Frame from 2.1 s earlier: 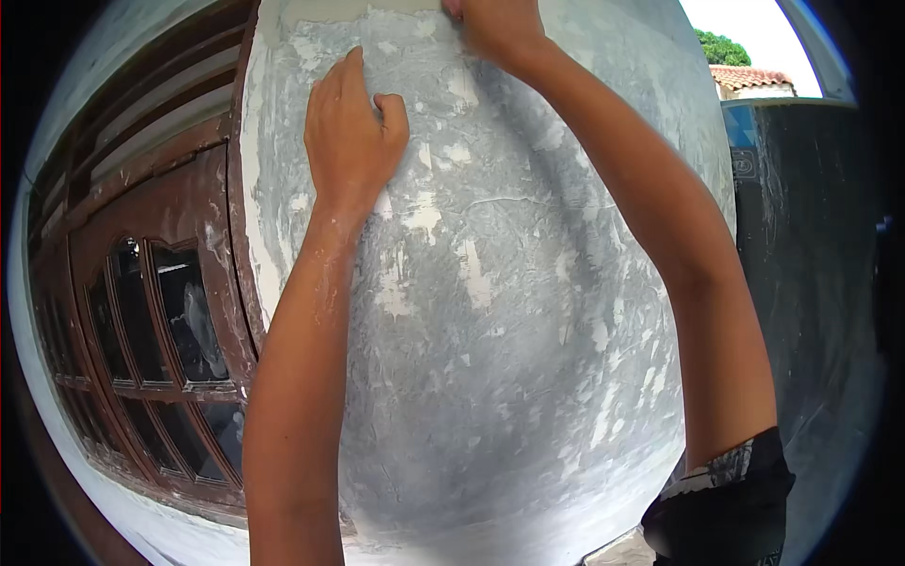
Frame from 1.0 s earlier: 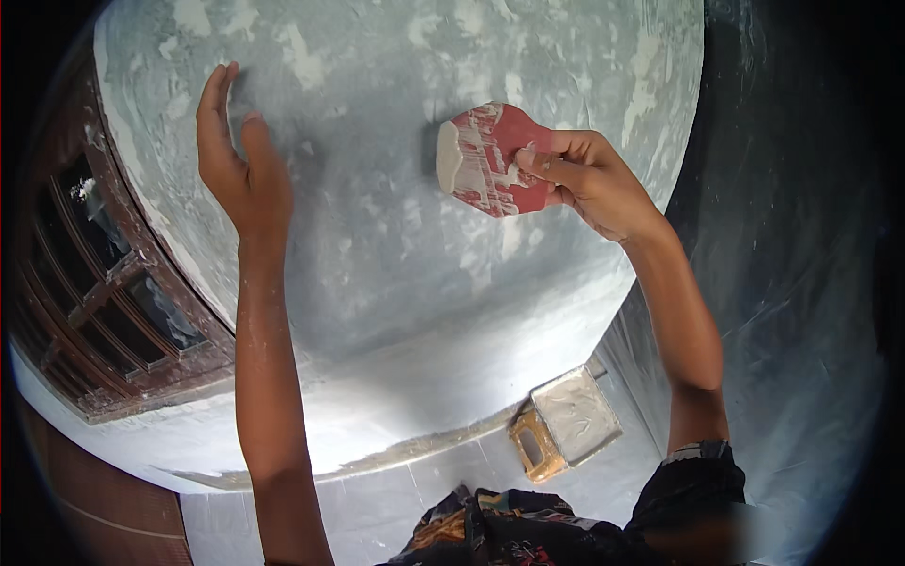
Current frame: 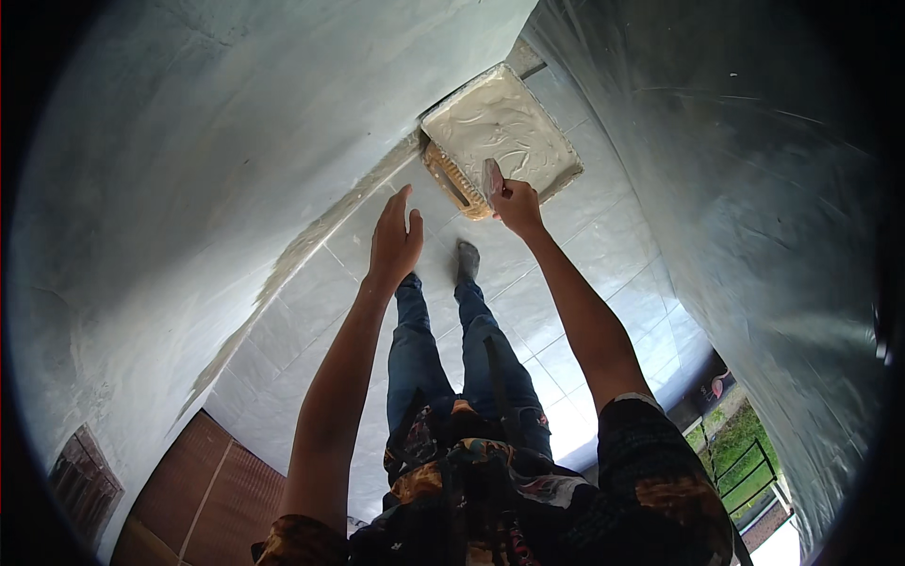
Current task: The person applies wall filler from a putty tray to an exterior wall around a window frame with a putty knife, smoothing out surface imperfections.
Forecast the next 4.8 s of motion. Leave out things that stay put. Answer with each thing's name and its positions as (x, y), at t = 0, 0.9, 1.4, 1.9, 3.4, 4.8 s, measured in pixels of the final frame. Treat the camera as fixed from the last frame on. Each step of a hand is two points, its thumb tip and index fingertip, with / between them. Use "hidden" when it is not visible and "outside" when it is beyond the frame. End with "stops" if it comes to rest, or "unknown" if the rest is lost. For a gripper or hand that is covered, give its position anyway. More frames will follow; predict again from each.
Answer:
red plastic putty scraper: (492, 183) (482, 191) (475, 238) (471, 177) (487, 164) hidden
left hand: (412, 212)/(407, 186) (389, 263)/(385, 241) (399, 276)/(396, 256) (413, 282)/(410, 260) (409, 295)/(404, 275) unknown
right hand: (492, 193)/(493, 195) (484, 199)/(479, 203) (479, 246)/(482, 252) (481, 178)/(480, 179) (489, 162)/(485, 159) unknown

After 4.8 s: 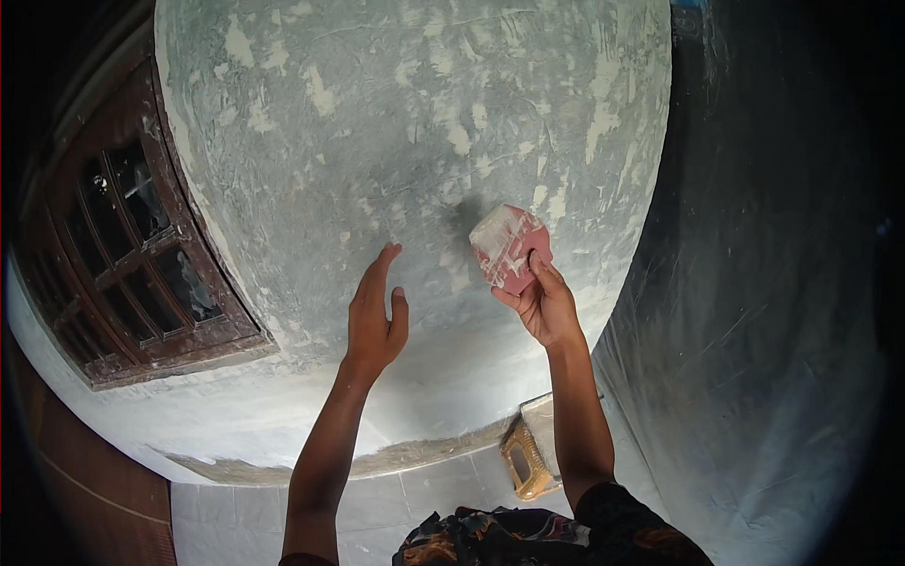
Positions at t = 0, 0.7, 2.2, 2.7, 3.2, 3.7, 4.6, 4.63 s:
red plastic putty scraper: (511, 249) (484, 79) outside outside outside outside outside outside
left hand: (395, 290)/(391, 246) (374, 91)/(369, 42) outside outside outside outside outside outside
right hand: (536, 254)/(513, 245) (510, 84)/(487, 83) outside outside outside outside outside outside

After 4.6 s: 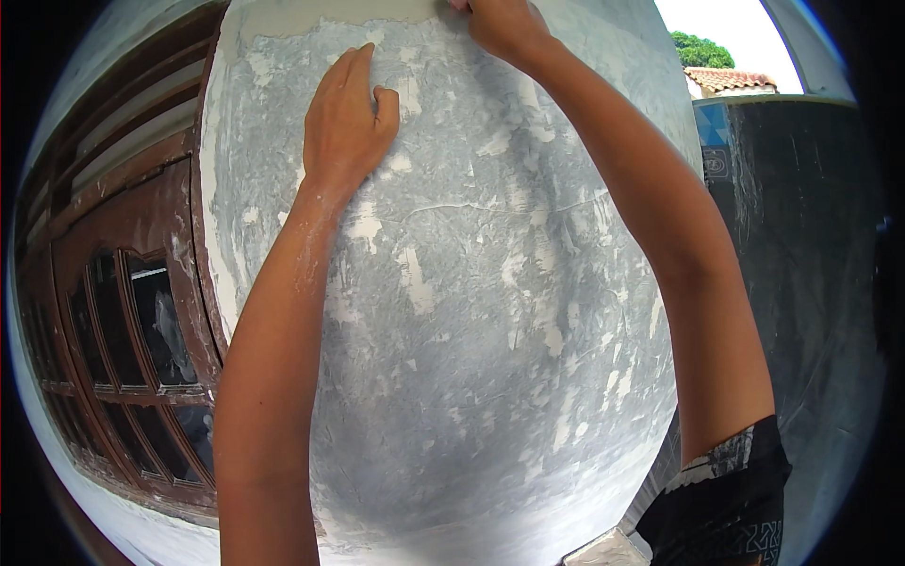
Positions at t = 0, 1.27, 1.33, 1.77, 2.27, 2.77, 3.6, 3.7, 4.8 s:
red plastic putty scraper: (458, 4) (447, 7) (447, 7) (447, 6) (447, 5) (448, 5) hidden hidden (417, 35)
right hand: (457, 7)/(450, 8) (459, 16)/(453, 14) (455, 8)/(457, 9) outside outside outside outside outside (423, 39)/(419, 39)

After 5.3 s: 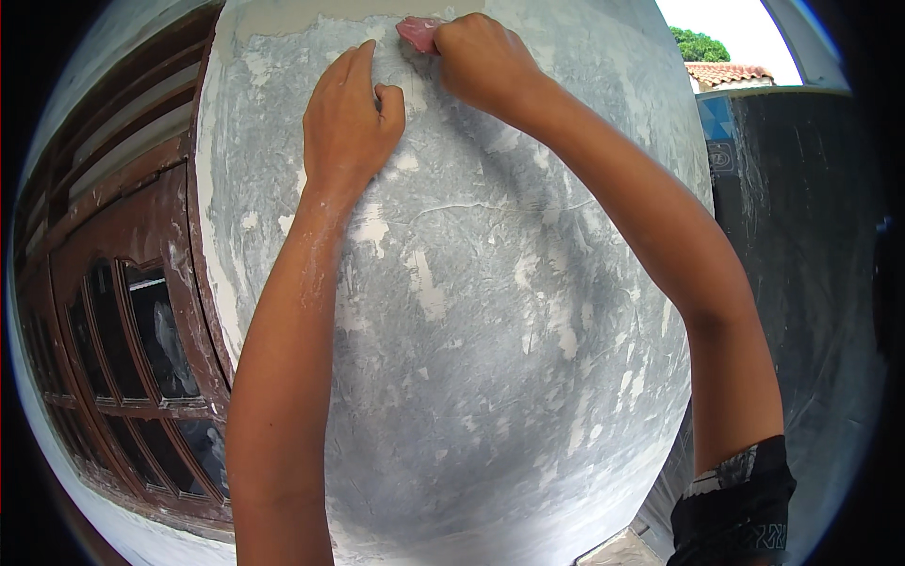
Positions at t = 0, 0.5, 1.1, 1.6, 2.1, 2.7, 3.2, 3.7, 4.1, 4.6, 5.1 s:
red plastic putty scraper: (420, 33) (442, 29) hidden hidden hidden (477, 2) (462, 15) (442, 28) (455, 12) (442, 27) (452, 34)
right hand: (457, 44)/(452, 40) (467, 41)/(467, 38) outside outside outside (486, 9)/(478, 4) (485, 31)/(471, 29) (474, 46)/(470, 45) (470, 27)/(470, 27) (468, 41)/(463, 39) (482, 49)/(479, 46)

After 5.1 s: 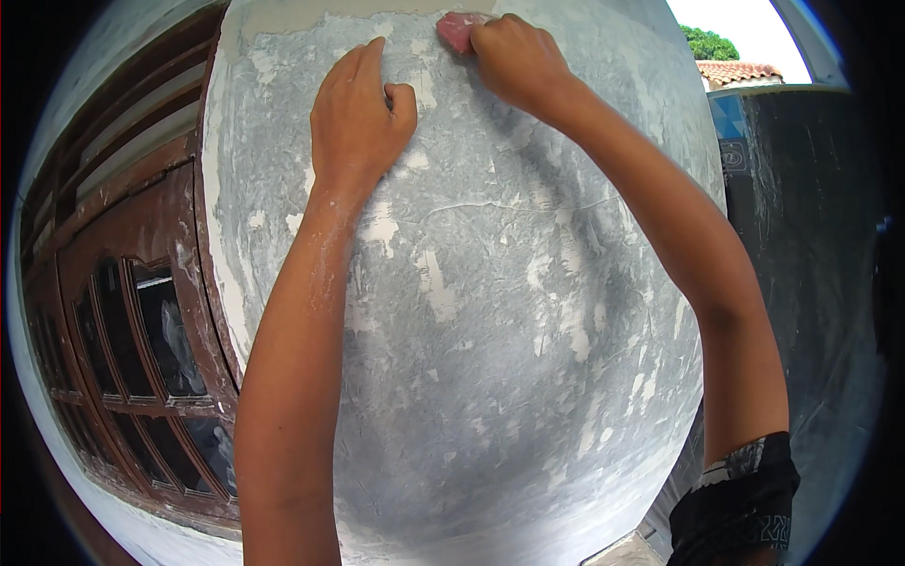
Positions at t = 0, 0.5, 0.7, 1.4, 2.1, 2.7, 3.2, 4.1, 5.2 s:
red plastic putty scraper: (458, 31) (459, 31) (462, 25) (468, 9) (485, 6) (498, 4) (478, 6) hidden (465, 26)
right hand: (489, 46)/(485, 43) (491, 40)/(488, 38) outside (477, 25)/(480, 23) outside (505, 1)/(502, 8) (483, 12)/(483, 9) (470, 1)/(471, 0) (486, 35)/(476, 33)

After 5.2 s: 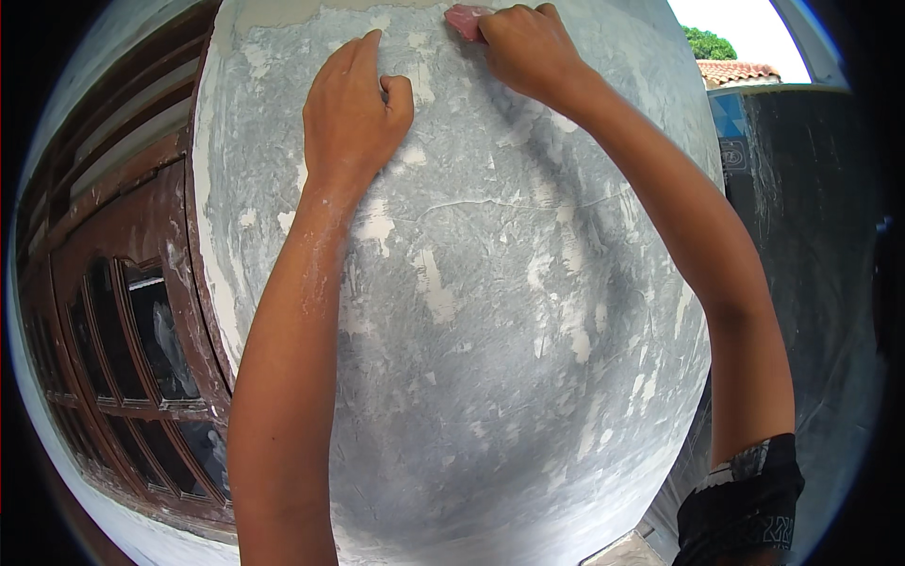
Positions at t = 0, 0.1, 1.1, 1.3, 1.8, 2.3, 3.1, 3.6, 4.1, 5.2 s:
red plastic putty scraper: (465, 21) outside (481, 7) (482, 8) (463, 11) (457, 13) (468, 1) outside outside (435, 7)
right hand: (487, 30)/(476, 28) (492, 8)/(479, 6) outside (506, 29)/(498, 33) (484, 24)/(477, 23) (472, 25)/(464, 22) outside outside outside (453, 19)/(446, 19)

